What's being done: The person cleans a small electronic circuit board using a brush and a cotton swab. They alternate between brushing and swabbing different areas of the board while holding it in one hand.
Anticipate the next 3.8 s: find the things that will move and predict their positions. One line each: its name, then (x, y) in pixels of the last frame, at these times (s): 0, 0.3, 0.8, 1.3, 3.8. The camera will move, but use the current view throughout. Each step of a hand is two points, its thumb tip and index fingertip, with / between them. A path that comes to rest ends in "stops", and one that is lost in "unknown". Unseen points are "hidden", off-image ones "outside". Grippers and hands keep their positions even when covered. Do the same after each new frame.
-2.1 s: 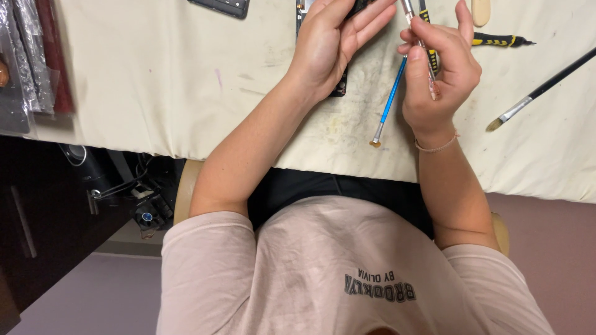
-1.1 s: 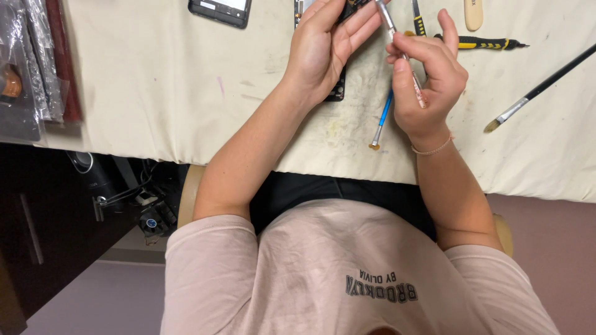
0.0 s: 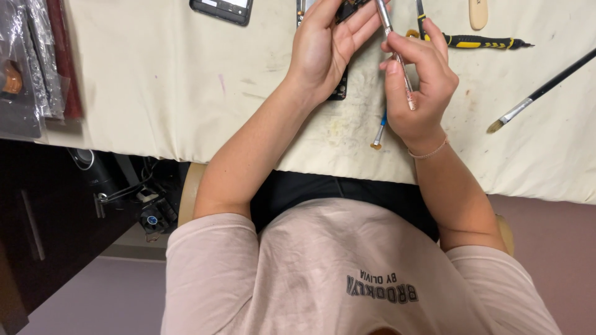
small black and gold circuit board: (350, 8) (347, 9) outside outside outside
small brush with clear pink handle: (394, 50) (380, 54) (395, 56) (346, 91) (346, 91)
right hand: (396, 59)/(389, 42) (385, 66)/(376, 50) (390, 67)/(390, 45) (456, 25)/(463, 47) unknown

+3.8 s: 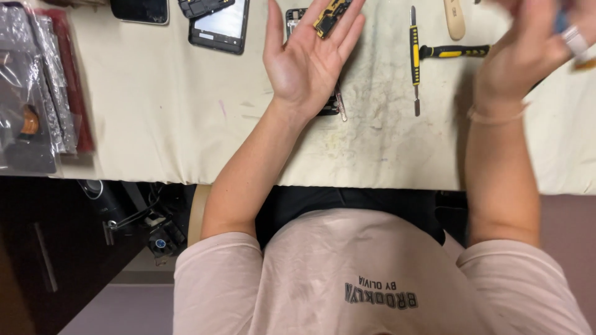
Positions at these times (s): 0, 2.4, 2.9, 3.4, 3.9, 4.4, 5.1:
small black and gold circuit board: (332, 16) hidden hidden (324, 46) (324, 22) (325, 30) (334, 32)
blue double-ended brush: hidden (360, 94) (358, 94) (350, 98) (393, 58) stops
long black-handled paintbrush: (502, 94) (502, 94) (502, 94) (502, 94) (502, 94) (543, 104) (386, 181)

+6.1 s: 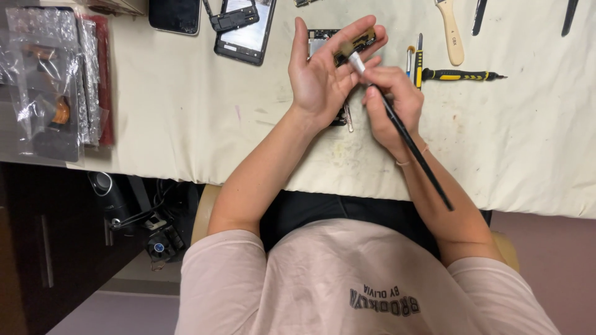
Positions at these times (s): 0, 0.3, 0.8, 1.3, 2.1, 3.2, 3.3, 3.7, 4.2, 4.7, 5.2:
long black-handled paintbrush: (399, 128) (391, 131) (412, 116) (400, 128) (403, 120) (405, 120) (413, 116) (411, 116) (393, 126) (411, 117) (406, 113)
right hand: (375, 85)/(370, 74) (365, 90)/(357, 77) (384, 76)/(382, 62) (366, 90)/(361, 77) (374, 83)/(372, 65) (378, 79)/(373, 68) (387, 74)/(385, 62) (385, 75)/(383, 62) (363, 91)/(360, 78) (385, 80)/(378, 67) (379, 76)/(381, 63)

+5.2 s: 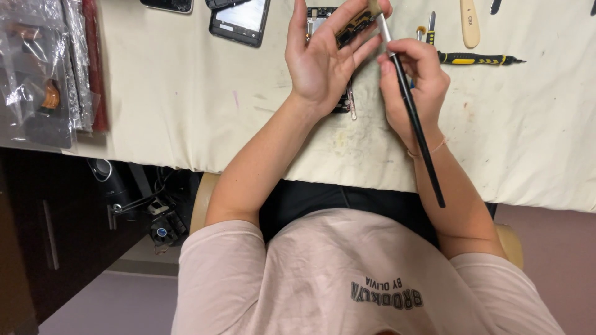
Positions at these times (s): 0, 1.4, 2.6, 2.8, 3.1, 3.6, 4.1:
long black-handled paintbrush: (411, 105) (411, 110) (393, 112) (404, 103) (408, 101) (390, 114) (412, 106)
right hand: (384, 62)/(387, 48) (386, 74)/(381, 57) (371, 81)/(367, 62) (381, 72)/(378, 51) (384, 69)/(382, 48) (368, 83)/(362, 65) (387, 69)/(383, 50)

